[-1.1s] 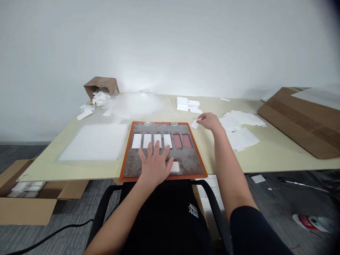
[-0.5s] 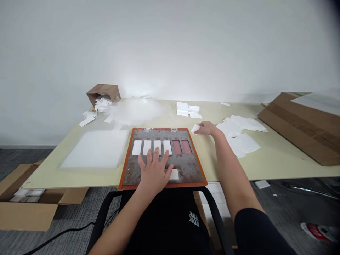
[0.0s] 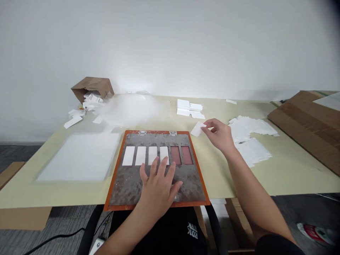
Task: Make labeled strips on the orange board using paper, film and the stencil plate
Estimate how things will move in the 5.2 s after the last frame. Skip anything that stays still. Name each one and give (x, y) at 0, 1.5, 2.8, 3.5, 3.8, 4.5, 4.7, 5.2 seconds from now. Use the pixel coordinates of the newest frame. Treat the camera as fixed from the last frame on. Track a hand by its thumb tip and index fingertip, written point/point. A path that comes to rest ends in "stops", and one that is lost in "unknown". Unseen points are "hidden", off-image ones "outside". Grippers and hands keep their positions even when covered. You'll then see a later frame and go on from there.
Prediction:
white paper card: (198, 129) (177, 154) (177, 156) (176, 158) (176, 156) stops
left hand: (179, 179)/(175, 165) (184, 182)/(179, 168) (184, 180)/(171, 159) (184, 180)/(170, 160) (184, 181)/(170, 159) (183, 182)/(171, 161) stops
right hand: (202, 128)/(203, 127) (178, 146)/(178, 146) (179, 149)/(177, 147) (170, 156)/(166, 152) (179, 143)/(176, 141) (192, 110)/(192, 110) (201, 112)/(200, 112) (191, 112)/(192, 113)

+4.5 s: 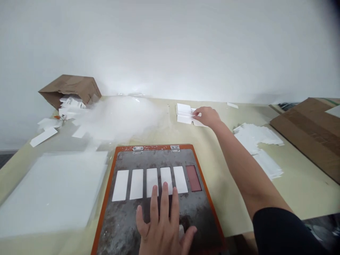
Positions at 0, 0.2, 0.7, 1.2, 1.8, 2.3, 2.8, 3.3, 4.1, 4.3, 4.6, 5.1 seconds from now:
white paper card: hidden hidden hidden hidden hidden hidden hidden (183, 110) (196, 177) stops
left hand: (195, 221)/(177, 190) (194, 221)/(177, 190) (192, 221)/(177, 190) (193, 222)/(177, 191) (195, 223)/(177, 191) (195, 222)/(178, 191) (195, 223)/(178, 191) (195, 223)/(179, 191) (214, 224)/(200, 198) (212, 222)/(200, 198) stops
right hand: (195, 117)/(194, 117) (205, 119)/(203, 118) (193, 120)/(194, 120) (190, 121)/(190, 121) (191, 120)/(191, 122) (184, 120)/(180, 118) (183, 120)/(181, 120) (193, 114)/(185, 114) (198, 169)/(196, 166) stops

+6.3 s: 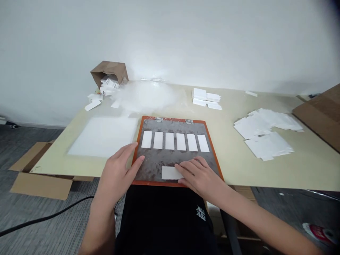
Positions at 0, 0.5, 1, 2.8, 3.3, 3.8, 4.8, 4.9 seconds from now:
gray metal stencil plate: (176, 149) (169, 145) (182, 94) (175, 98) stops
left hand: (142, 157)/(139, 143) (130, 170)/(130, 157) (133, 169)/(134, 156) unknown
right hand: (180, 177)/(175, 167) (188, 166)/(180, 158) (199, 66)/(196, 76) (252, 184)/(243, 172) (179, 156)/(172, 154) (150, 137)/(148, 138) (151, 141)/(148, 144) (152, 140)/(147, 145)

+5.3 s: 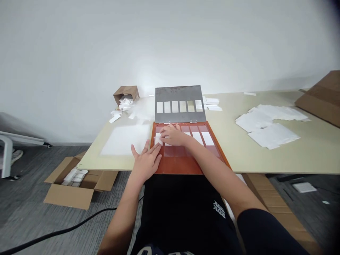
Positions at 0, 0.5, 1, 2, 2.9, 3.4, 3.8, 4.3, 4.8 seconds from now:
white paper card: (158, 139) (159, 139) (158, 139) (158, 139) (158, 151) stops
clear film strip: (158, 140) (159, 141) (158, 140) (158, 141) (158, 148) stops
left hand: (159, 154)/(163, 145) (164, 154)/(164, 145) (166, 153)/(164, 145) (166, 156)/(164, 144) (173, 174)/(163, 159) (172, 177)/(162, 159) (176, 178)/(164, 159) stops
right hand: (161, 138)/(162, 144) (160, 139)/(164, 143) (162, 138)/(163, 140) (162, 137)/(163, 140) (161, 150)/(160, 154) (161, 151)/(160, 154) (163, 142)/(161, 140) (163, 142)/(161, 140) (162, 143)/(159, 137)

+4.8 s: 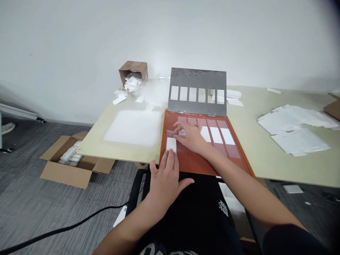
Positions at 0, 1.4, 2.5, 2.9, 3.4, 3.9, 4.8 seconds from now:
right hand: (176, 134)/(172, 128) (174, 138)/(174, 143) (176, 138)/(174, 142) (178, 140)/(177, 145) (181, 141)/(177, 147) (181, 142)/(176, 147) (174, 144)/(174, 149)

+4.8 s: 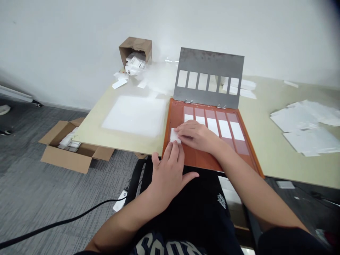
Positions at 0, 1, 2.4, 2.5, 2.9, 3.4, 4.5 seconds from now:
white paper card: (175, 136) (175, 136) (175, 136) (175, 136) (175, 136) (175, 136) (175, 148)
clear film strip: (175, 136) (175, 136) (175, 136) (175, 136) (175, 136) (175, 136) (175, 148)
left hand: (196, 171)/(182, 146) (196, 171)/(181, 145) (196, 171)/(181, 146) (196, 171)/(181, 146) (196, 171)/(182, 145) (196, 172)/(180, 146) (172, 165)/(182, 159)
right hand: (179, 135)/(178, 141) (182, 137)/(174, 139) (183, 138)/(173, 138) (183, 138)/(174, 138) (191, 141)/(174, 138) (191, 148)/(174, 129) (239, 166)/(250, 140)

